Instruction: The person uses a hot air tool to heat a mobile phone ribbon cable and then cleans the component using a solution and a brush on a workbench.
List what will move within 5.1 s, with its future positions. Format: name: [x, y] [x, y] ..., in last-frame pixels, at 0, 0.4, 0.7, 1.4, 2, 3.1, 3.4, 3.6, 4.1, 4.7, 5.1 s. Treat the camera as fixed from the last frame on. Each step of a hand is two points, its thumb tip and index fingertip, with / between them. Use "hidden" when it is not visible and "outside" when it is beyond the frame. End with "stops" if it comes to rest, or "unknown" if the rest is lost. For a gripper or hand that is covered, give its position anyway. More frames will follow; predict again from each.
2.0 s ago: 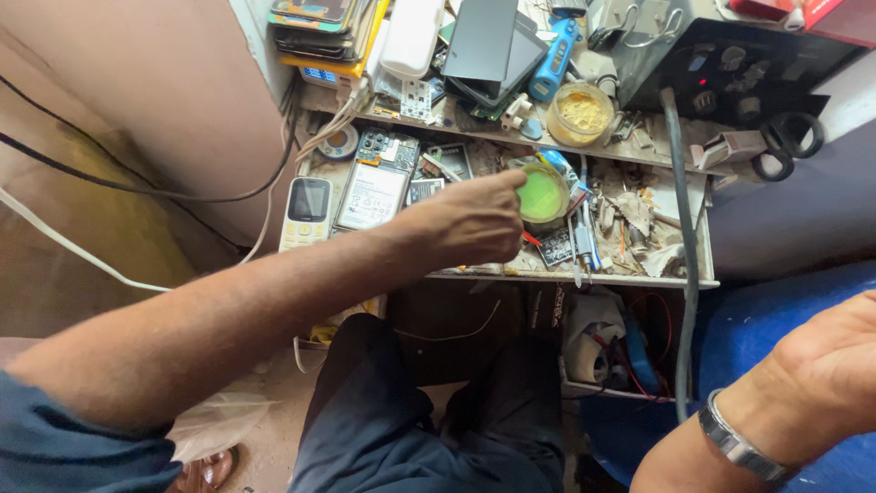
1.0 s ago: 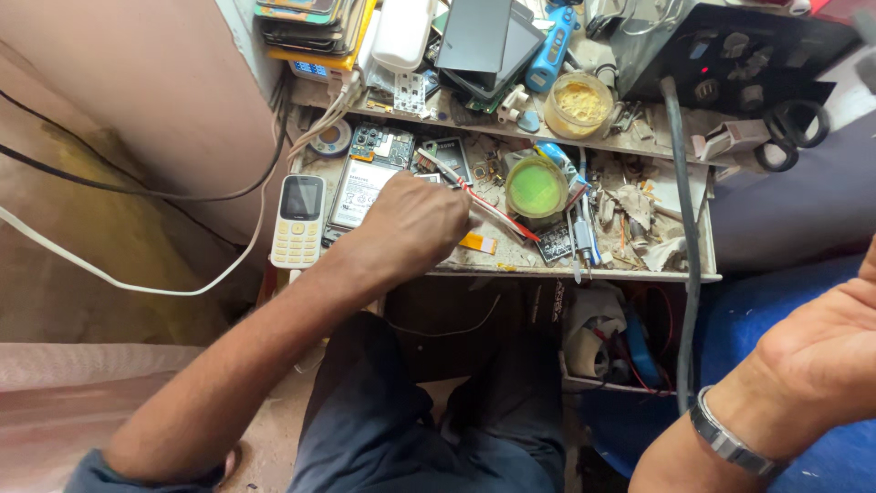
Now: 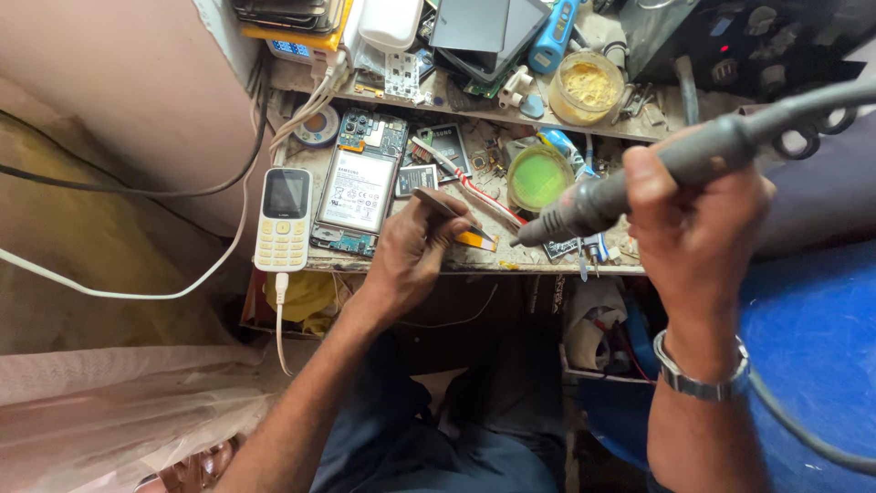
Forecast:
gray hot air gun with hose: [643, 178] [594, 162] [587, 158] [576, 160] [582, 157] [736, 147] [733, 148] [736, 148] [740, 149] [732, 152] [669, 169]
right hand: [641, 151]/[655, 165] [581, 134]/[612, 162] [567, 131]/[601, 161] [551, 134]/[595, 153] [561, 137]/[600, 160] [851, 178]/[774, 175] [847, 173]/[771, 175] [849, 172]/[770, 174] [846, 175]/[771, 174] [840, 171]/[769, 173] [694, 144]/[697, 156]

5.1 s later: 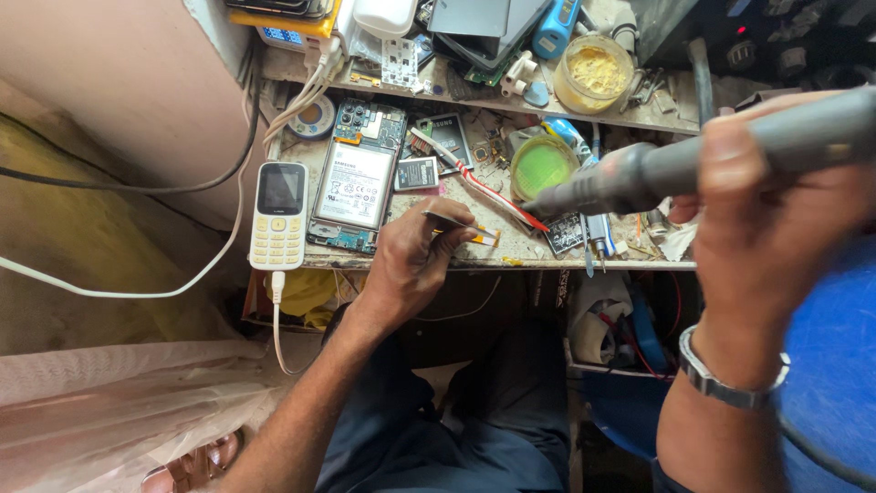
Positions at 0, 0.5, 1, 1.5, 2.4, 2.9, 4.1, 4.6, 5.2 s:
gray hot air gun with hose: [691, 164] [618, 166] [608, 164] [598, 161] [593, 160] [594, 156] [598, 151] [603, 151] [593, 159]
right hand: [721, 138]/[721, 150] [605, 136]/[631, 160] [583, 135]/[622, 159] [570, 139]/[613, 162] [571, 134]/[612, 162] [570, 131]/[612, 156] [573, 134]/[618, 155] [576, 134]/[620, 153] [566, 134]/[614, 159]

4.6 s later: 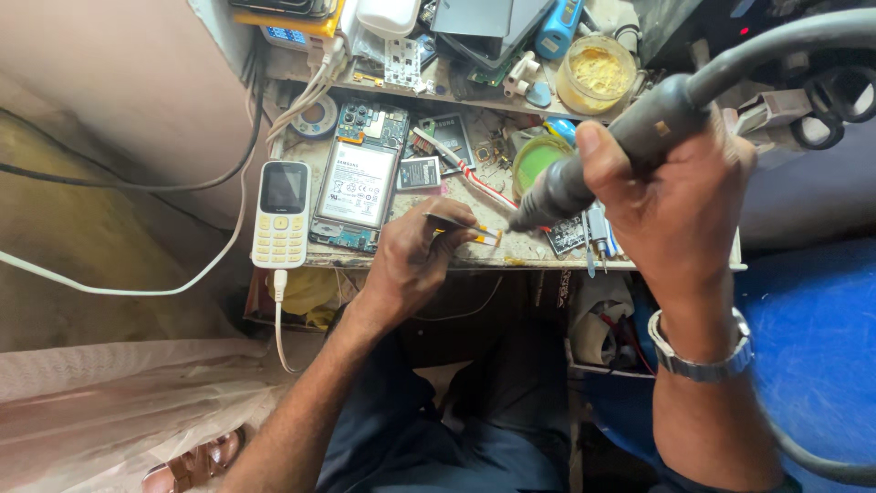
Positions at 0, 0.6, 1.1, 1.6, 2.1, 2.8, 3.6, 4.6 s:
gray hot air gun with hose: [609, 151] [600, 158] [601, 155] [626, 147] hidden hidden outside outside
right hand: [583, 134]/[626, 153] [573, 134]/[620, 159] [576, 132]/[625, 156] [618, 128]/[649, 143] outside outside outside/[871, 77] outside

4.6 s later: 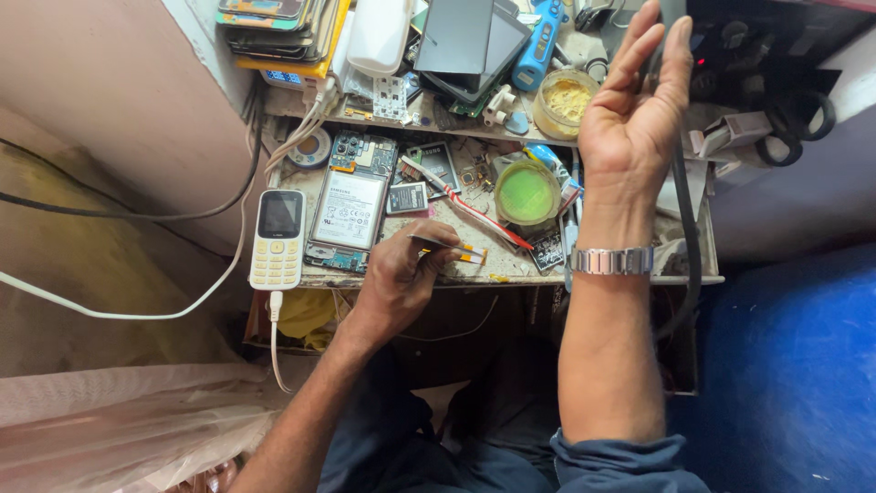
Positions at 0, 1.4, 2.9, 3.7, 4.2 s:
metal tweezers: [445, 246] [444, 245] [412, 238] [529, 355] [658, 156]
gray hot air gun with hose: [667, 27] [826, 107] stops
left hand: [452, 252]/[449, 238] [450, 247]/[446, 237] [435, 251]/[428, 237] [498, 426]/[491, 395] [435, 434]/[432, 414]
right hand: [691, 27]/[660, 4] [733, 106]/[765, 78] [603, 388]/[621, 371] [536, 400]/[534, 378] [653, 163]/[664, 158]

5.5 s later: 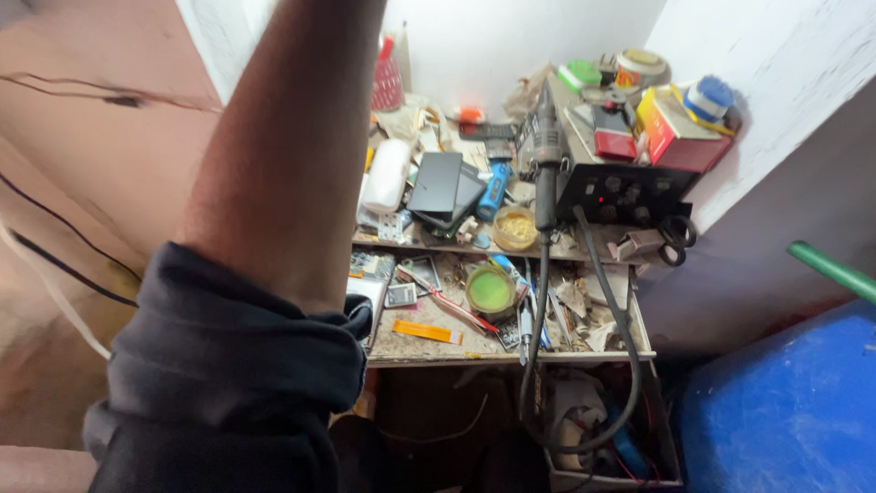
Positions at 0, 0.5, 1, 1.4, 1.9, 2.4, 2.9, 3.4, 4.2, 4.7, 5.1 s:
orange ribbon cable: [426, 331] [426, 331] [426, 331] [426, 331] [479, 299] [486, 304] [467, 423] [461, 435] [453, 415] stops
clear spray bottle: hidden hidden [489, 110] [568, 430] outside outside outside outside [516, 464] stops

